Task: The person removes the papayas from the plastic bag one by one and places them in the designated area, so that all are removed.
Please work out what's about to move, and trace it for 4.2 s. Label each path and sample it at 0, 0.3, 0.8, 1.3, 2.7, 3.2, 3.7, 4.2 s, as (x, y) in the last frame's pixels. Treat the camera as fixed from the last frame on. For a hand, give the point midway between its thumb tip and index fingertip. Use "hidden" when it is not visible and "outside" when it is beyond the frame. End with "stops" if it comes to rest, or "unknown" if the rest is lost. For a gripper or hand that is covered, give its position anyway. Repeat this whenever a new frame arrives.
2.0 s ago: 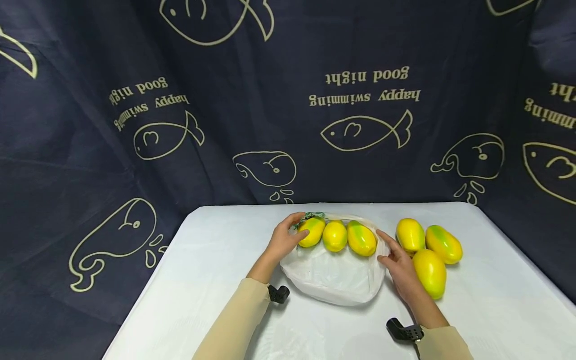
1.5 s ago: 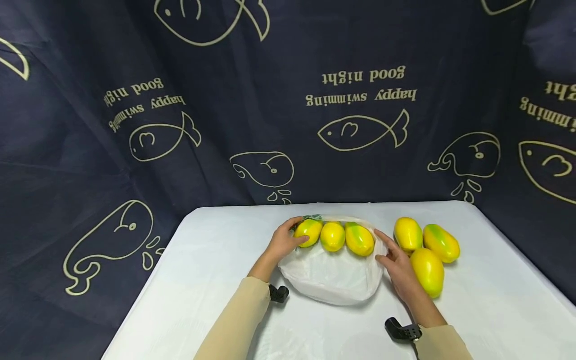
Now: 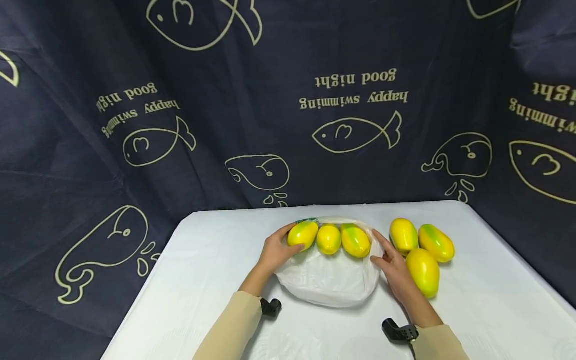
small yellow-green papaya: (303, 235) (301, 234) (287, 231) (266, 231) (235, 243) stops
left hand: (301, 235) (298, 235) (282, 233) (261, 235) (230, 245) (231, 243) (232, 242) (234, 228)

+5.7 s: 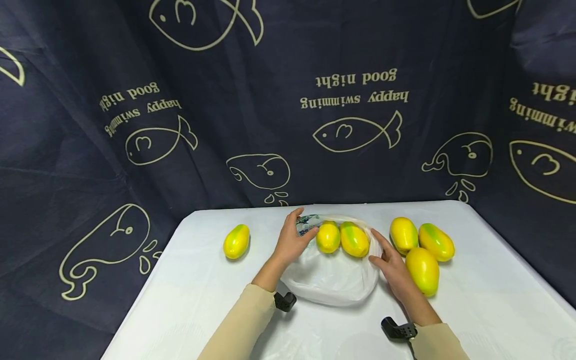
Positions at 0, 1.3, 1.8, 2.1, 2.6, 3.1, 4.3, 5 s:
small yellow-green papaya: (328, 237) (328, 236) (327, 236) (327, 236) (324, 235) (312, 232) (268, 226) (268, 236)
left hand: (311, 218) (329, 236) (330, 235) (329, 236) (325, 235) (313, 234) (268, 229) (266, 237)

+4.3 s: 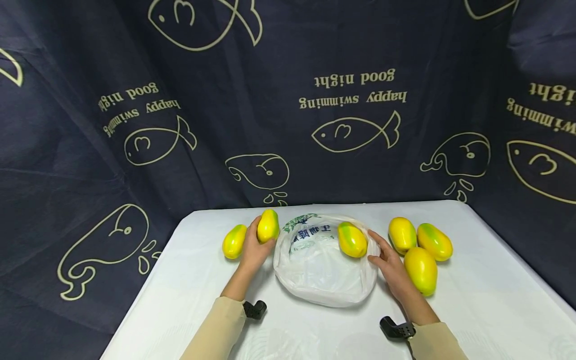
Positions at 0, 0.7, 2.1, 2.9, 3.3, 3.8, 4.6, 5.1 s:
left hand: (267, 228) (265, 237) (269, 229) (302, 219) (323, 224) (338, 232) (350, 241) (351, 241)

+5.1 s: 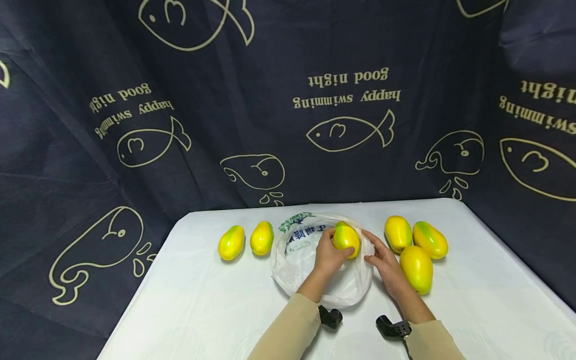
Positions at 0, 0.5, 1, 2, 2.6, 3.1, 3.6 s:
larger yellow papaya with green streak: (347, 240) (345, 241) (340, 243) (302, 239) (270, 253) (252, 266) (245, 272)
left hand: (347, 241) (346, 241) (340, 243) (302, 240) (267, 254) (249, 267) (241, 273)

